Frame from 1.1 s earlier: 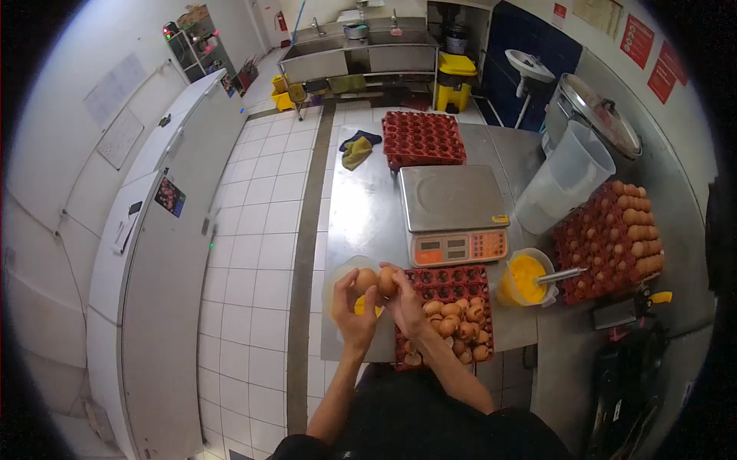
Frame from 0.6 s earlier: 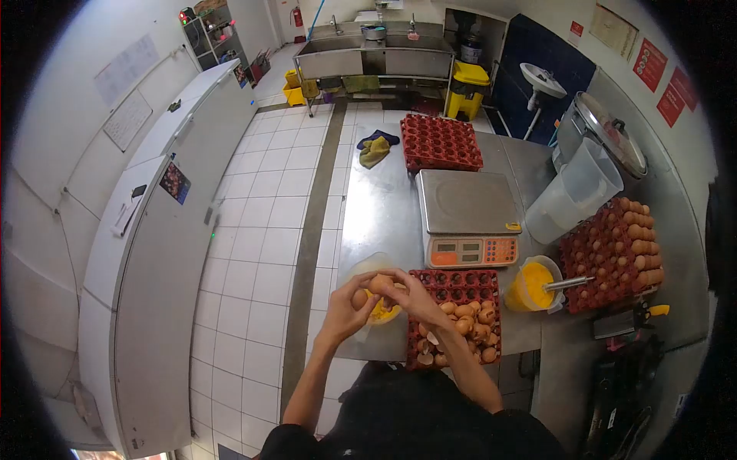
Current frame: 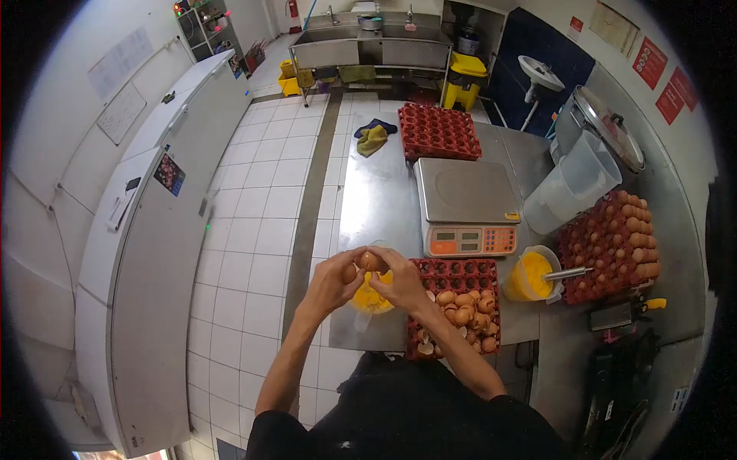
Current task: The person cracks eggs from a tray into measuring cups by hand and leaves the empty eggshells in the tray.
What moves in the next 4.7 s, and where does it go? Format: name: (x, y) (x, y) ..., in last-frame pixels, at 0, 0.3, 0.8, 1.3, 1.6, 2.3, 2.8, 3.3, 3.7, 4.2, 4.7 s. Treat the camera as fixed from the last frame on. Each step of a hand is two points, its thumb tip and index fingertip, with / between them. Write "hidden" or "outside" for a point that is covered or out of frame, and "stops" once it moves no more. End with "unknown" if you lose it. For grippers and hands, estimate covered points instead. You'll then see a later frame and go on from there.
brown egg: (368, 261) (372, 260) (456, 325) (447, 329) (447, 329) (447, 329) (447, 329) (447, 329) (447, 329) (447, 329) (452, 349)
brown egg: (348, 274) (382, 293) (439, 324) (388, 300) (337, 316) (376, 269) (367, 259) (404, 270) (448, 277) (446, 283) (459, 294)
red egg tray with eggshells: (454, 307) (454, 307) (454, 307) (454, 307) (454, 307) (454, 307) (454, 307) (454, 307) (454, 307) (458, 307) (472, 318)
left hand: (364, 272)/(365, 249) (360, 274)/(366, 252) (457, 332)/(452, 307) (404, 306)/(396, 290) (355, 300)/(350, 282) (387, 266)/(383, 259) (374, 259)/(375, 253) (411, 278)/(420, 257) (453, 275)/(450, 261) (408, 316)/(405, 314) (422, 343)/(418, 336)
right hand: (372, 274)/(370, 248) (383, 274)/(375, 248) (460, 339)/(464, 312) (479, 348)/(494, 334) (490, 344)/(498, 335) (401, 282)/(398, 258) (377, 272)/(368, 253) (416, 282)/(413, 264) (459, 287)/(459, 265) (503, 315)/(501, 312) (516, 327)/(513, 312)

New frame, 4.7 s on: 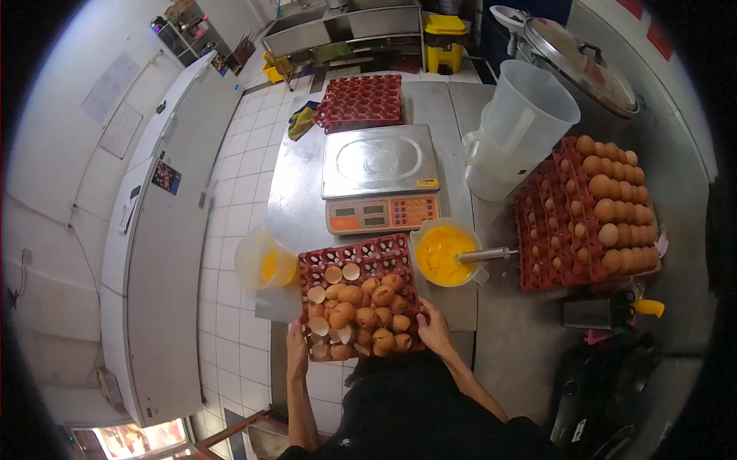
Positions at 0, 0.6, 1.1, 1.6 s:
brown egg: (329, 330) (279, 277) hidden hidden
brown egg: (342, 274) (310, 205) hidden hidden
red egg tray with eggshells: (360, 300) (329, 252) (339, 85) (357, 91)
left hand: (296, 320)/(305, 312) (237, 262)/(257, 256) (280, 76)/(292, 92) (313, 80)/(322, 92)
right hand: (418, 316)/(419, 298) (413, 271)/(409, 247) (402, 93)/(400, 92) (401, 98)/(399, 98)

